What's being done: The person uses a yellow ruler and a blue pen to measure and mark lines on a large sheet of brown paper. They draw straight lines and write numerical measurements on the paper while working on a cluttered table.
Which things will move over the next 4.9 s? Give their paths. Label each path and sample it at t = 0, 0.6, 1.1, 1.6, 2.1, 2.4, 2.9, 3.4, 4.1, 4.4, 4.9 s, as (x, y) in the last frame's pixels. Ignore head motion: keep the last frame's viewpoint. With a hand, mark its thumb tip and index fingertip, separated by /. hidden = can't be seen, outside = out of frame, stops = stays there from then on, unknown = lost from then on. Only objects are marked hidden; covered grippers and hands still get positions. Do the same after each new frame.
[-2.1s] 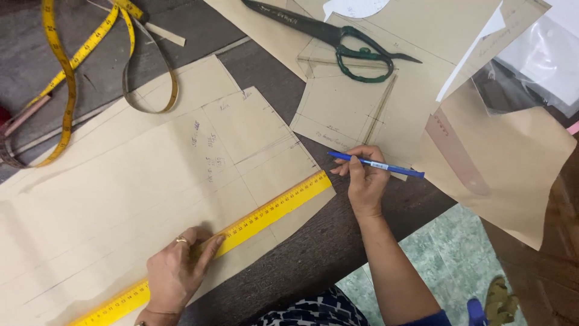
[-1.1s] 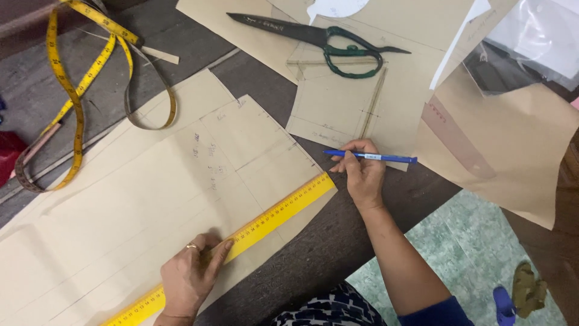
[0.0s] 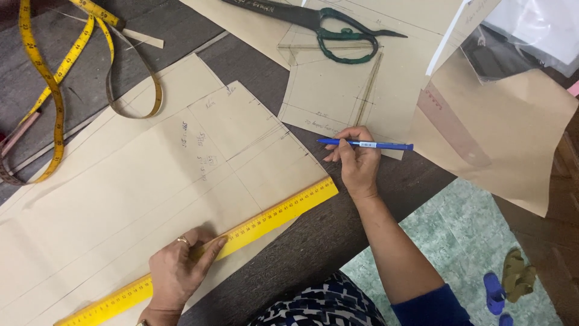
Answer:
yellow ruler: (196, 259) (202, 249) (204, 247) (196, 250) (191, 253) (191, 252) (184, 260) (187, 258) (211, 260) stops
blue pen: (365, 144) (365, 143) (366, 145) (342, 133) (332, 135) (330, 139) (344, 160) (342, 160) (375, 158) stops
left hand: (222, 243)/(212, 240) (218, 232)/(208, 238) (219, 230)/(206, 241) (219, 228)/(202, 240) (218, 227)/(199, 240) (219, 226)/(201, 239) (220, 244)/(210, 235) (221, 242)/(207, 236) (230, 246)/(219, 243) stops
right hand: (341, 139)/(337, 137) (342, 139)/(338, 138) (341, 139)/(338, 138) (319, 142)/(318, 143) (308, 148)/(308, 147) (306, 151)/(307, 151) (317, 156)/(316, 153) (316, 155)/(316, 153) (349, 155)/(345, 152) stops

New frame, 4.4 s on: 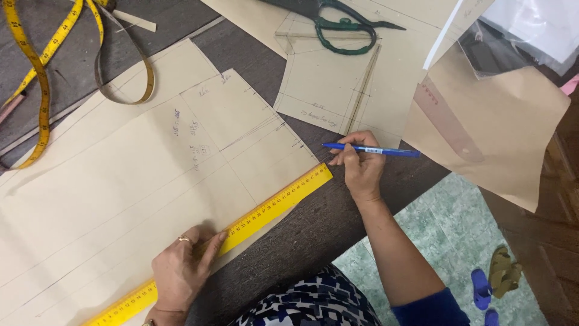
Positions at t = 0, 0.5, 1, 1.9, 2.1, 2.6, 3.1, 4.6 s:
yellow ruler: (201, 254) (204, 250) (207, 251) (209, 258) (209, 258) (173, 263) (167, 263) (315, 201)
blue pen: (371, 149) (371, 149) (370, 149) (348, 137) (339, 143) (352, 170) (356, 172) (368, 172)
left hand: (223, 238)/(211, 235) (224, 236)/(211, 237) (226, 233)/(209, 243) (230, 234)/(215, 243) (230, 235)/(214, 246) (203, 241)/(190, 244) (203, 242)/(195, 234) (293, 160)/(262, 109)
right hand: (348, 146)/(342, 142) (347, 146)/(342, 143) (346, 146)/(341, 143) (322, 152)/(323, 153) (319, 157)/(318, 158) (327, 164)/(325, 161) (331, 164)/(328, 162) (354, 154)/(346, 137)

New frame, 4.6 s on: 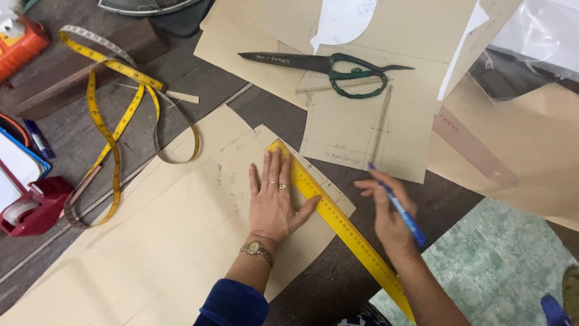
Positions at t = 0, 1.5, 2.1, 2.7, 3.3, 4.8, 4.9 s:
yellow ruler: (348, 235) (342, 211) (336, 208) (336, 205) (337, 203) (286, 142) (286, 142)
blue pen: (396, 205) (416, 195) (415, 195) (415, 195) (381, 202) (341, 184) (340, 183)
large brown paper pattern sheet: (167, 263) (167, 263) (167, 263) (167, 263) (167, 263) (133, 316) (135, 315)
left hand: (323, 198)/(291, 154) (308, 182)/(275, 144) (308, 181)/(275, 145) (307, 181)/(274, 144) (309, 179)/(270, 144) (197, 324)/(153, 311) (196, 325)/(153, 312)
right hand: (380, 189)/(371, 173) (404, 180)/(387, 172) (403, 179)/(386, 172) (403, 178)/(386, 172) (359, 196)/(359, 183) (320, 179)/(339, 168) (320, 180)/(338, 167)

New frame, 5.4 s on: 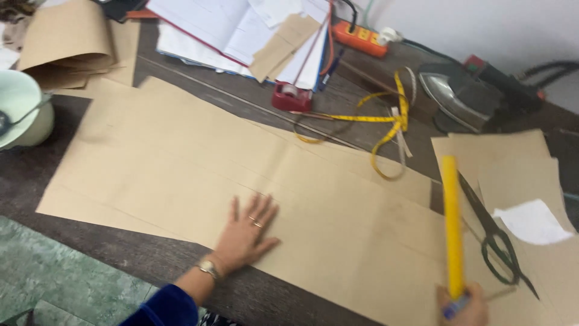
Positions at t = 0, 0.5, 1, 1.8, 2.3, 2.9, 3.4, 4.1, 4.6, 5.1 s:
yellow ruler: (454, 237) (477, 214) (192, 160) (98, 209) (118, 197) (112, 189) (111, 187) (113, 187) (120, 183) (120, 182)
blue pen: (456, 306) (358, 259) (216, 192) (222, 107) (208, 102) (188, 119) stops
large brown paper pattern sheet: (267, 210) (302, 218) (212, 183) stops
left hand: (280, 241)/(279, 205) (298, 258)/(302, 233) (199, 202)/(202, 183) (97, 206)/(97, 202) (110, 205)/(108, 204) (114, 201)/(110, 208) (113, 199)/(109, 206) (173, 171)/(155, 150) (172, 158)/(144, 141) (172, 158)/(144, 140)
right hand: (441, 288)/(461, 291) (428, 251)/(449, 243) (193, 178)/(205, 163) (201, 91)/(203, 88) (188, 87)/(189, 87) (172, 111)/(167, 106) stops

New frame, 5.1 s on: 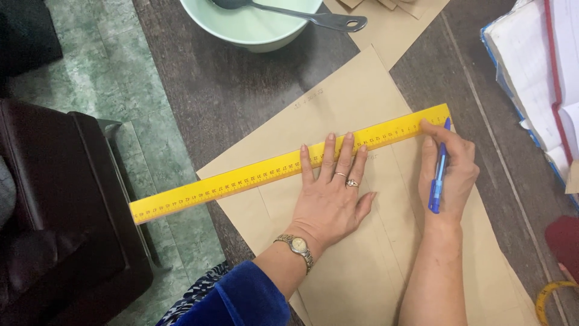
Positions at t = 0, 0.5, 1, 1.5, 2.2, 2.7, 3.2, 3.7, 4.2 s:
yellow ruler: (293, 163) (295, 165) (287, 167) (273, 172) (280, 169) (289, 165) (288, 167) (269, 172) (285, 166)
blue pen: (440, 166) (441, 168) (500, 178) (477, 175) (467, 170) (480, 166) stops
right hand: (430, 140)/(426, 126) (431, 143)/(427, 128) (471, 145)/(454, 136) (432, 160)/(427, 157) (429, 161)/(424, 159) (440, 145)/(444, 143) (450, 145)/(452, 141) (457, 152)/(458, 149) (456, 151)/(454, 146)

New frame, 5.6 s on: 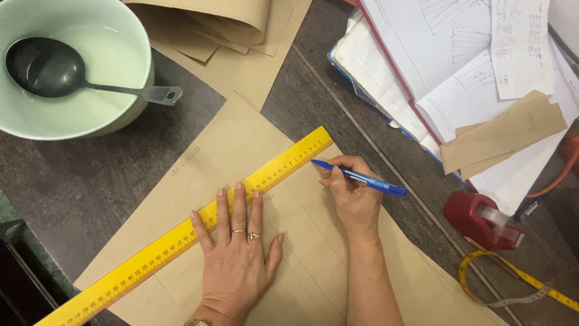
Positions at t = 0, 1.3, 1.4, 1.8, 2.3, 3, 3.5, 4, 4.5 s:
yellow ruler: (181, 238) (185, 237) (189, 234) (200, 227) (184, 238) (180, 242) (180, 241) (176, 242) (199, 228)
blue pen: (359, 177) (368, 175) (369, 174) (371, 174) (370, 174) (362, 177) (360, 177) (365, 175) (376, 175)
right hand: (333, 167)/(330, 165) (342, 167)/(338, 162) (343, 166)/(339, 161) (346, 168)/(339, 163) (345, 166)/(341, 161) (336, 169)/(332, 165) (335, 168)/(331, 165) (340, 165)/(339, 159) (346, 172)/(341, 169)

